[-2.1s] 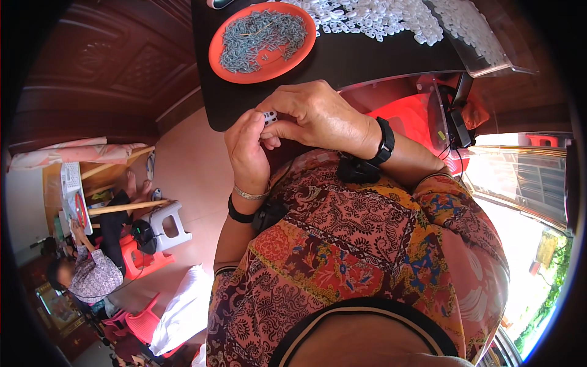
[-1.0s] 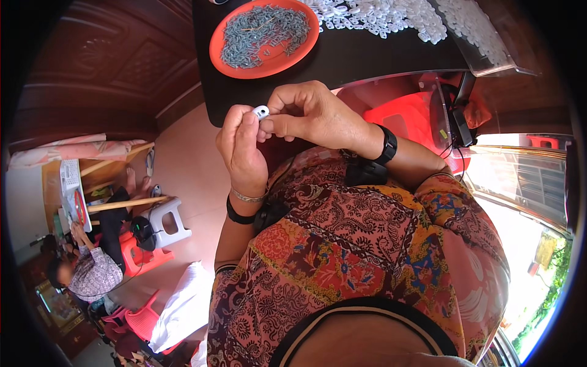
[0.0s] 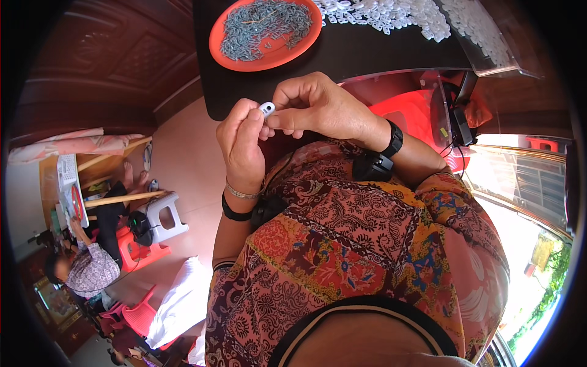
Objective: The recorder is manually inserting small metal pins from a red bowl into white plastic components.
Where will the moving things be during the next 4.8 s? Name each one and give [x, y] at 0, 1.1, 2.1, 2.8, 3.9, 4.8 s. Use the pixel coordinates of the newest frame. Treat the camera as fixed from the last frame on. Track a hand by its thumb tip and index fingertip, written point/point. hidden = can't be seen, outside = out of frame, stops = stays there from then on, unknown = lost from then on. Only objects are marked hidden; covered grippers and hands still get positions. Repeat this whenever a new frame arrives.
right hand: [271, 121]/[278, 125] [271, 129]/[278, 118] [272, 125]/[261, 101] [273, 135]/[268, 111] [273, 136]/[268, 113] [272, 132]/[266, 108]

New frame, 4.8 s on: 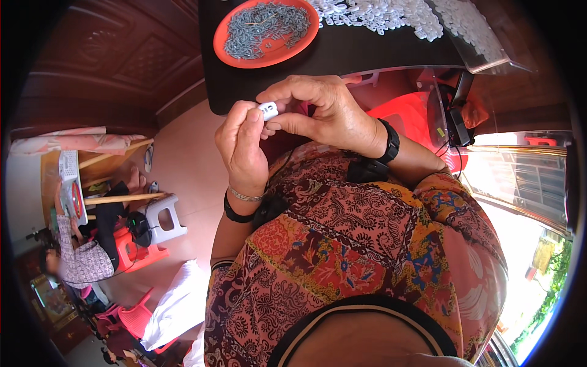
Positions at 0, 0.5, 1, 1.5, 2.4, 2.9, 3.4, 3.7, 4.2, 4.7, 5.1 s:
right hand: [271, 127]/[265, 103] [264, 131]/[257, 114] [270, 117]/[271, 102] [273, 111]/[273, 112] [272, 124]/[270, 107] [276, 124]/[271, 104] [279, 123]/[272, 104] [279, 121]/[276, 105] [274, 123]/[273, 101] stops

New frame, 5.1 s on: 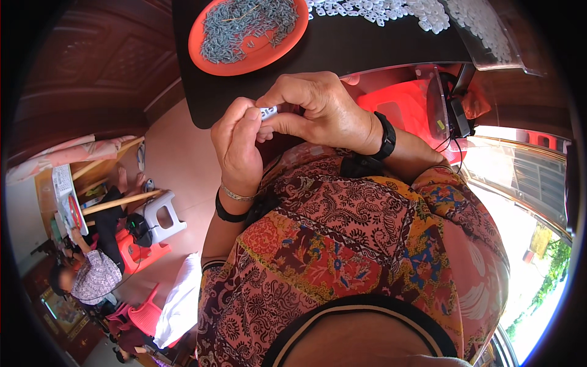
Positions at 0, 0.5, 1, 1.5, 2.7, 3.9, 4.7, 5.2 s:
white plastic two-hole housing: [268, 113] [268, 111] [269, 110] [266, 113] [267, 113] [260, 104] [267, 113] [265, 113]
left hand: [250, 110]/[262, 124] [251, 108]/[261, 122] [253, 109]/[263, 123] [250, 109]/[260, 123] [250, 108]/[262, 120] [248, 106]/[258, 112] [260, 111]/[270, 127] [253, 112]/[272, 119]
right hand: [265, 131]/[267, 109] [268, 127]/[263, 106] [269, 125]/[264, 106] [271, 123]/[262, 108] [269, 122]/[264, 111] [267, 126]/[273, 116] [274, 125]/[281, 130] [273, 119]/[279, 128]

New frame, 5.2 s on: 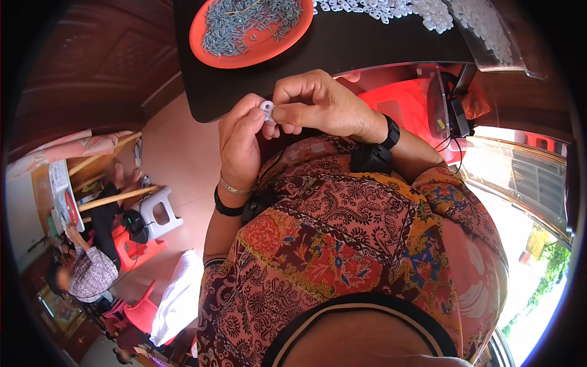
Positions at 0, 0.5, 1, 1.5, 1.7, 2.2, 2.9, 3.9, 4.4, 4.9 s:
white plastic two-hole housing: [267, 110] [262, 109] [261, 108] [260, 108] [261, 107] [254, 107] [255, 113] hidden hidden [215, 18]
small white plastic insert: hidden hidden hidden hidden hidden [268, 121] [263, 129] outside [225, 20] [221, 42]
left hand: [255, 109]/[274, 116] [260, 112]/[271, 119] [247, 111]/[263, 115] [247, 107]/[259, 119] [255, 108]/[262, 122] [247, 107]/[260, 118] [247, 113]/[257, 128] [219, 1]/[236, 13] [211, 23]/[224, 32] [203, 36]/[239, 42]
right hand: [275, 116]/[280, 125] [267, 122]/[274, 129] [266, 120]/[276, 128] [265, 119]/[266, 124] [268, 119]/[269, 122] [271, 136]/[272, 138] [267, 131]/[270, 142] outside [237, 26]/[234, 24] [239, 38]/[222, 30]

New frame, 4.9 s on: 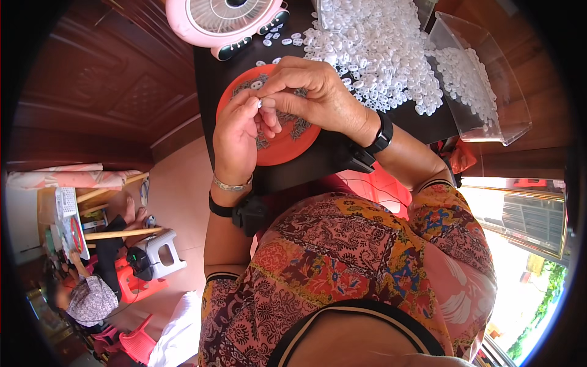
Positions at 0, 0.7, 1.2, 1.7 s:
small white plastic insert: [259, 104] [243, 100] [252, 99] [250, 97]
left hand: [249, 97]/[269, 106] [240, 101]/[247, 107] [248, 99]/[254, 105] [247, 97]/[250, 101]
right hand: [270, 103]/[261, 95] [282, 113]/[276, 106] [286, 120]/[284, 117] [284, 119]/[282, 116]

